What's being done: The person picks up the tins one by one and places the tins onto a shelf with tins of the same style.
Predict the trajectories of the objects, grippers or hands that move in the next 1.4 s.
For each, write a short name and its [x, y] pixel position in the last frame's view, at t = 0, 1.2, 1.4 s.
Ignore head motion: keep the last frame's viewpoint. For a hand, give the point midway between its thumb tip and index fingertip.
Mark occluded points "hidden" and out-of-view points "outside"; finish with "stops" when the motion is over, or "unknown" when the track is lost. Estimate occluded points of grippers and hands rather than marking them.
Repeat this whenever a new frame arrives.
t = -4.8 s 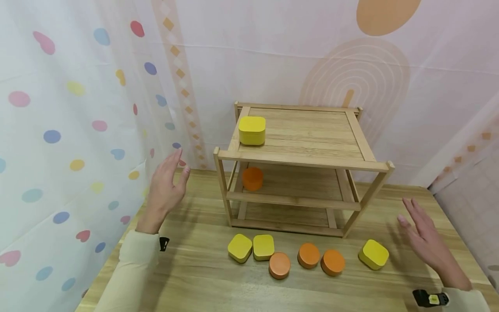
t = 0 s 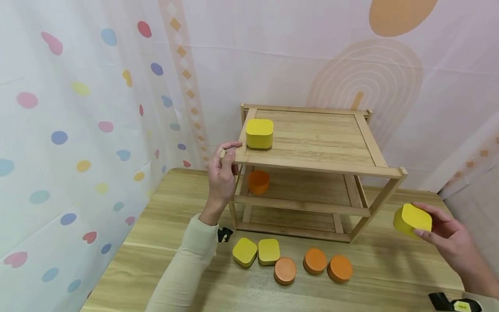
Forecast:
yellow square tin: [413, 221] [434, 168] [427, 160]
right hand: [399, 215] [420, 160] [414, 153]

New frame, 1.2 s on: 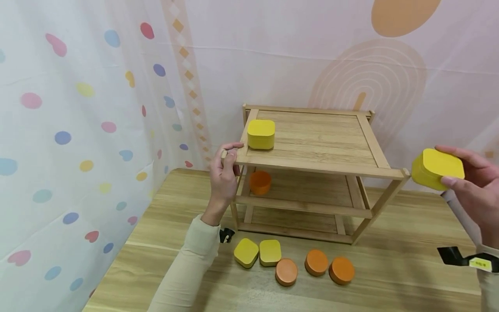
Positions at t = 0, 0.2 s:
yellow square tin: [437, 169] [430, 162]

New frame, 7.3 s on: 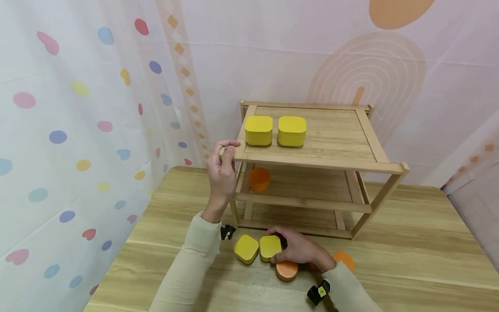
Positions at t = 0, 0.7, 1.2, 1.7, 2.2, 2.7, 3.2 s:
yellow square tin: [270, 248] [271, 247] [272, 244] [276, 239] [282, 233] [283, 229] [286, 222]
right hand: [256, 245] [256, 244] [257, 241] [260, 237] [266, 231] [267, 226] [270, 218]

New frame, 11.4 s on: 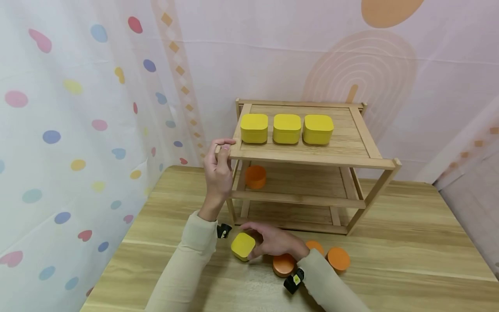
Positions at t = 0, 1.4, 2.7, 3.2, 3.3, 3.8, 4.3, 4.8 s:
yellow square tin: [243, 246] [246, 250] [253, 244] [258, 240] [259, 241] [268, 233] [277, 220] [300, 196]
right hand: [232, 242] [232, 248] [239, 241] [243, 238] [245, 237] [254, 229] [266, 217] [289, 195]

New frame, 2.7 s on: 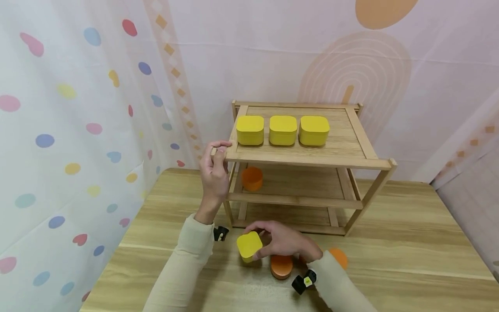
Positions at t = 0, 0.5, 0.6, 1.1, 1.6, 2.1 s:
yellow square tin: [249, 247] [254, 243] [255, 243] [264, 235] [274, 222] [296, 198]
right hand: [237, 244] [241, 240] [242, 239] [251, 232] [263, 219] [286, 196]

